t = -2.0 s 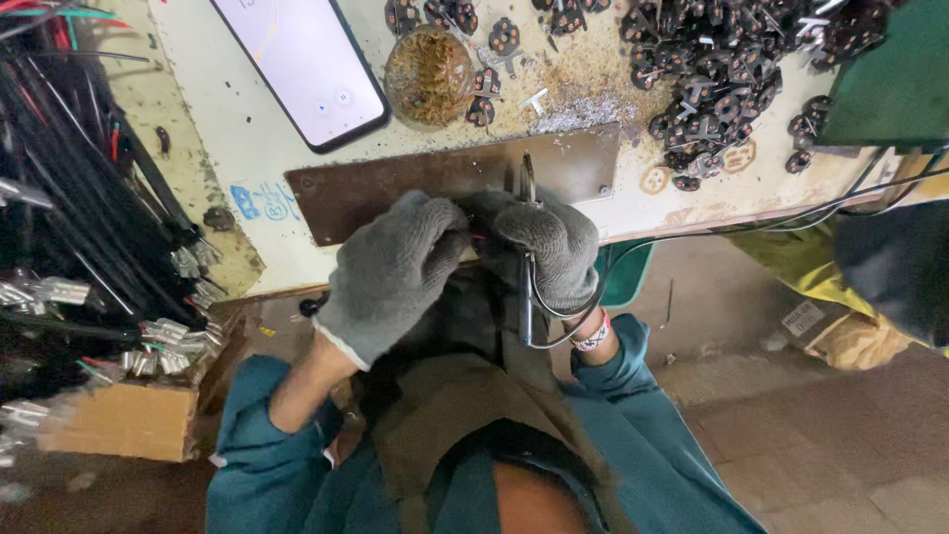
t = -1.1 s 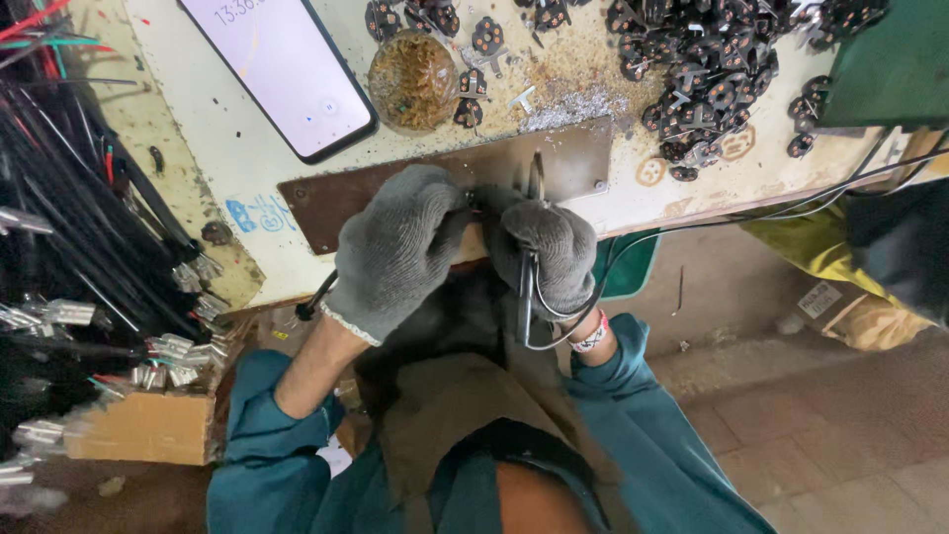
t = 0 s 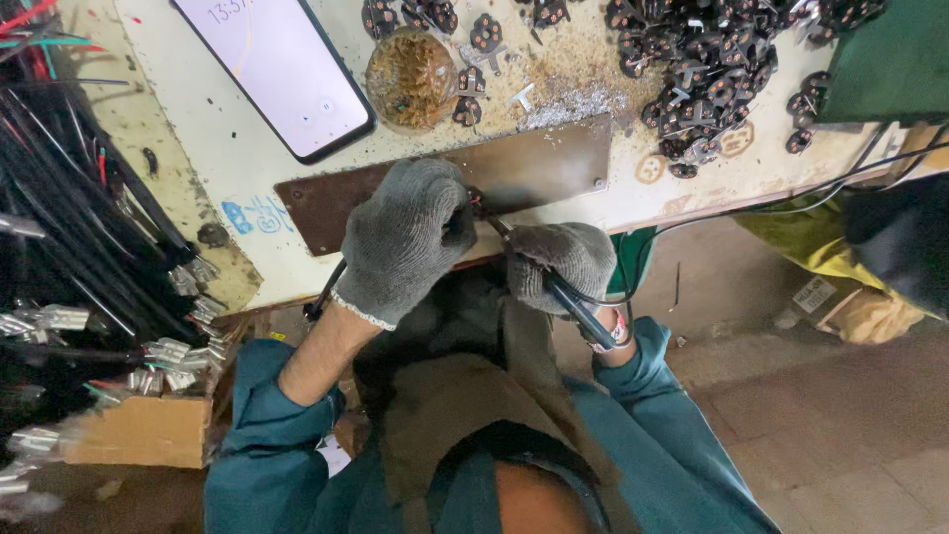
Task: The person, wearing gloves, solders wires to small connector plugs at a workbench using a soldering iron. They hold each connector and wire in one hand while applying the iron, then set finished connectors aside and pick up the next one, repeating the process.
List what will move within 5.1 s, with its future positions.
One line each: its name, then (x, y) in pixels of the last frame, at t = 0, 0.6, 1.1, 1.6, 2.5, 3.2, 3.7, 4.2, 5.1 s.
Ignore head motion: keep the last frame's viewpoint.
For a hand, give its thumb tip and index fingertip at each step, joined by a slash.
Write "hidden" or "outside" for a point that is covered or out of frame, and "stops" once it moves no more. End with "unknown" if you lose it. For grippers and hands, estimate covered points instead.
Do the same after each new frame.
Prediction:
soldering iron with blue handle: (549, 277) (544, 279) (554, 272) (540, 280) (524, 162) (579, 236) (522, 230) (590, 215) (552, 263)
black cable with colored wires: (334, 279) (338, 278) (340, 276) (340, 276) (316, 285) (325, 285) (405, 231) hidden hidden
small round black connector: (474, 197) (475, 196) (480, 200) (476, 200) (442, 196) (457, 197) (462, 208) hidden hidden
left hand: (468, 221)/(458, 200) (469, 216)/(463, 205) (471, 214)/(461, 205) (470, 219)/(461, 205) (442, 217)/(429, 203) (452, 221)/(441, 205) (411, 236)/(376, 212) (457, 220)/(414, 168) (445, 272)/(445, 263)
right hand: (520, 248)/(519, 243) (511, 256)/(512, 243) (517, 250)/(525, 243) (500, 271)/(510, 246) (484, 146)/(510, 120) (520, 231)/(559, 198) (479, 200)/(511, 192) (551, 192)/(590, 187) (521, 210)/(536, 195)

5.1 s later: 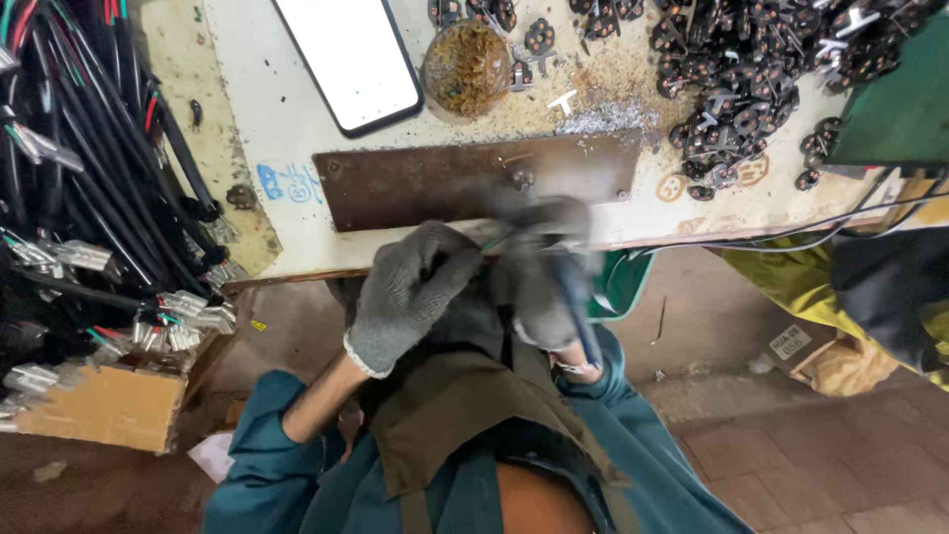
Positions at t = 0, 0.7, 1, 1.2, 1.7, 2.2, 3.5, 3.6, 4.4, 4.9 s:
soldering iron with blue handle: (564, 270) (569, 261) (572, 277) (576, 284) (583, 256) (559, 239) (571, 286) (569, 284) (562, 277) (565, 271)
black cable with colored wires: (467, 252) (462, 249) (480, 249) (488, 253) (485, 252) (426, 115) (361, 279) (361, 278) (366, 274) (366, 269)
left hand: (458, 268)/(457, 259) (449, 248)/(451, 237) (465, 266)/(469, 249) (466, 277)/(479, 252) (478, 259)/(478, 250) (457, 98)/(439, 98) (492, 211)/(483, 198) (493, 214)/(484, 198) (499, 218)/(492, 192) (499, 203)/(493, 191)
right hand: (540, 216)/(555, 203) (512, 251)/(558, 224) (506, 254)/(570, 236) (511, 268)/(520, 258) (502, 260)/(515, 243) (504, 207)/(557, 206) (541, 261)/(544, 245) (541, 261)/(543, 245) (534, 247)/(538, 240) (525, 245)/(541, 230)

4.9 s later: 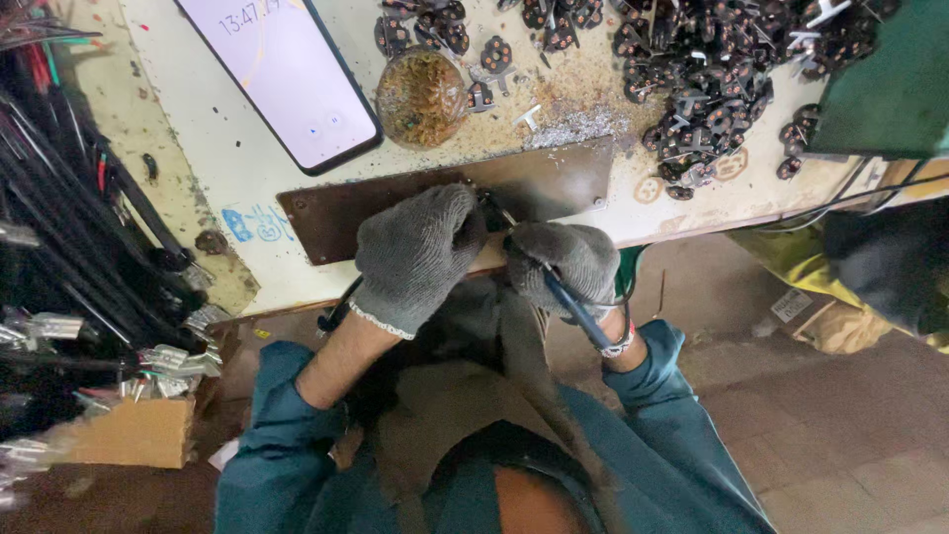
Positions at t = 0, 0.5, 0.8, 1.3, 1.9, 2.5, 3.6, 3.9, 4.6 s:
soldering iron with blue handle: (550, 276) (550, 279) (539, 276) (524, 291) (550, 266) (558, 253) (553, 267) (527, 266) (535, 254)
black cable with colored wires: (350, 292) (350, 293) (349, 292) (332, 304) (328, 306) (456, 233) (433, 229) (317, 307) (342, 305)
small round black connector: (482, 196) (482, 196) (482, 194) (464, 198) (461, 199) (463, 203) (419, 189) (440, 196) (475, 208)
left hand: (478, 212)/(471, 201) (479, 224)/(473, 204) (479, 217)/(473, 201) (461, 205)/(445, 209) (465, 221)/(438, 219) (458, 249)/(455, 230) (435, 226)/(426, 215) (444, 253)/(448, 236) (465, 222)/(458, 206)
right hand: (508, 251)/(523, 237) (520, 234)/(526, 263) (503, 246)/(509, 239) (476, 278)/(499, 261) (476, 246)/(482, 235) (476, 248)/(483, 235) (504, 234)/(501, 212) (489, 252)/(506, 231) (477, 239)/(517, 214)

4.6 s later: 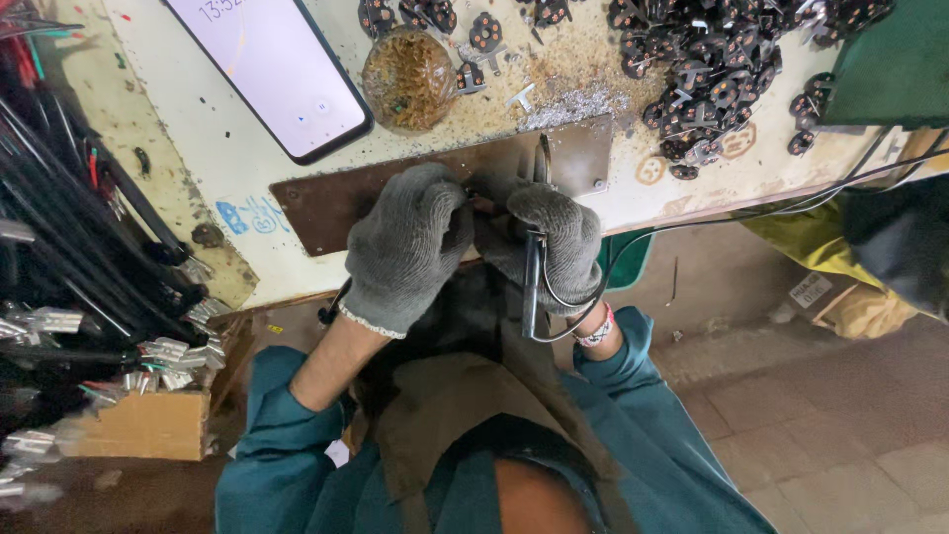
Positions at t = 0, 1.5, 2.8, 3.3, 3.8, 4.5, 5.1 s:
soldering iron with blue handle: (535, 242) (535, 282) (673, 161) (497, 236) (520, 238) (597, 245) (565, 224)
left hand: (464, 210)/(455, 194) (464, 219)/(461, 194) (460, 221)/(453, 199) (449, 219)/(442, 206) (454, 244)/(448, 211) (561, 251)/(562, 130) (93, 346)/(58, 318)
right hand: (476, 228)/(516, 201) (507, 274)/(506, 246) (601, 116)/(656, 99) (489, 228)/(486, 201) (488, 211)/(511, 186) (557, 199)/(598, 177) (523, 189)/(553, 182)

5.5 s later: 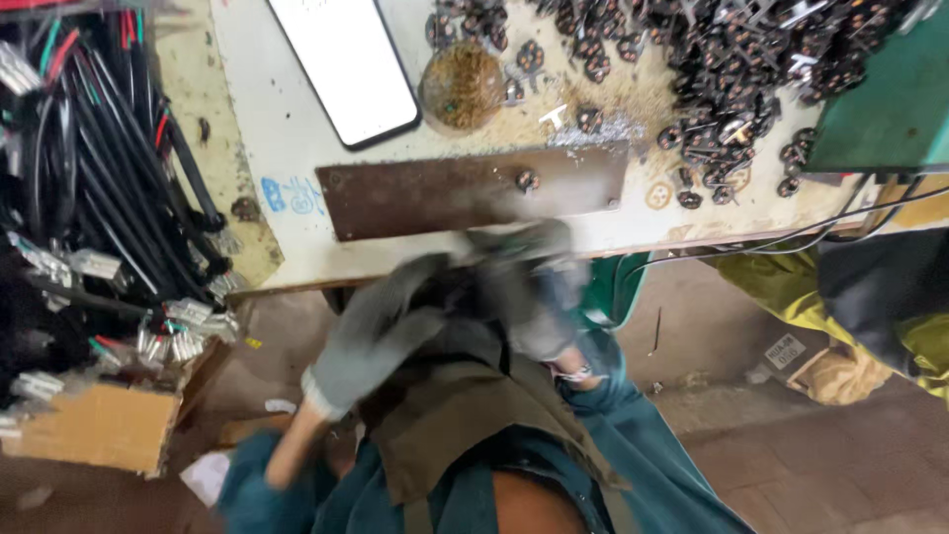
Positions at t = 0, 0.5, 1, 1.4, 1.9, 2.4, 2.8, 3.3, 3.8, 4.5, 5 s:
soldering iron with blue handle: (546, 282) (565, 261) (560, 263) (563, 263) (565, 275) (548, 280) (575, 264) (575, 252) (535, 247) (551, 289) (548, 288)
black cable with colored wires: (457, 282) (477, 252) (473, 257) (481, 257) (485, 248) (472, 250) (483, 267) (438, 178) (463, 211) (348, 303) (354, 292)
small round black connector: (526, 181) (526, 181) (526, 181) (526, 181) (526, 181) (526, 181) (526, 181) (526, 181) (488, 187) (487, 200) (488, 199)
left hand: (424, 322)/(419, 282) (464, 267)/(462, 250) (469, 269)/(459, 252) (465, 274)/(456, 254) (466, 286)/(465, 248) (464, 265)/(459, 251) (473, 283)/(472, 267) (445, 136)/(433, 131) (456, 218)/(449, 207) (474, 227)/(468, 205) (481, 232)/(478, 207)
right hand: (528, 239)/(517, 231) (500, 263)/(523, 236) (486, 259)/(510, 234) (488, 264)/(535, 226) (491, 258)/(543, 239) (477, 265)/(487, 244) (502, 263)/(514, 255) (527, 222)/(563, 211) (490, 226)/(529, 213) (523, 271)/(523, 254) (519, 256)/(524, 250)

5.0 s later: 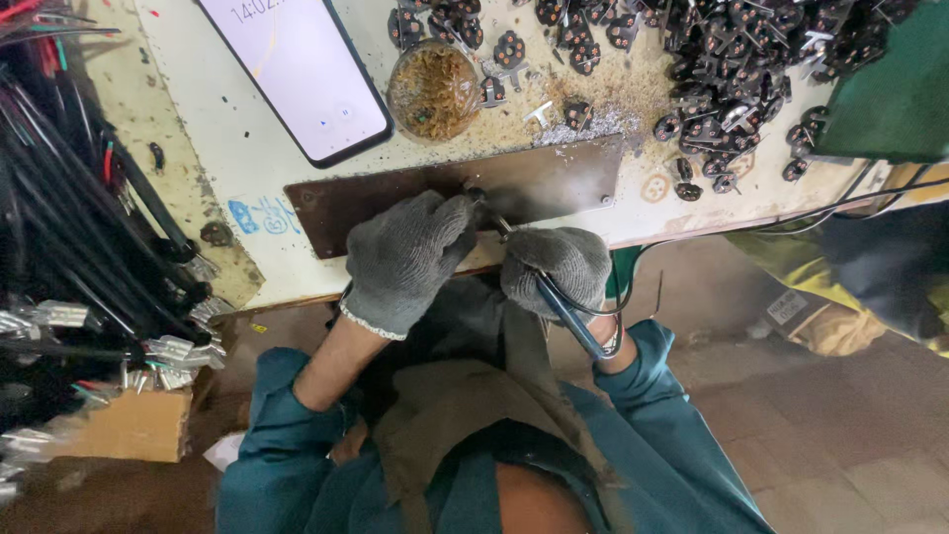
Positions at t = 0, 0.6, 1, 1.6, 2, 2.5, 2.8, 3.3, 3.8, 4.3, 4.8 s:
soldering iron with blue handle: (543, 283) (549, 279) (541, 282) (536, 286) (543, 277) (593, 278) (543, 283) (534, 292) (550, 265) (565, 255) (589, 259)
black cable with colored wires: (342, 301) (344, 298) (345, 300) (344, 299) (343, 298) (330, 293) (331, 295) (332, 297) (443, 231) (449, 229) (414, 194)
small round black connector: (474, 197) (479, 199) (480, 199) (480, 202) (478, 197) (467, 204) (467, 203) (464, 197) (456, 186) (451, 183) (381, 135)
left hand: (471, 229)/(466, 205) (472, 219)/(463, 202) (475, 225)/(467, 203) (473, 230)/(463, 204) (472, 217)/(465, 198) (465, 230)/(455, 209) (461, 221)/(452, 212) (461, 212)/(450, 207) (453, 249)/(453, 233) (448, 244)/(447, 232) (419, 211)/(410, 199)
right hand: (512, 251)/(516, 246) (509, 257)/(516, 243) (504, 248)/(513, 250) (506, 263)/(512, 252) (524, 250)/(533, 235) (546, 242)/(542, 245) (512, 255)/(506, 240) (477, 263)/(483, 249) (470, 248)/(481, 239) (493, 236)/(523, 208) (538, 226)/(556, 220)

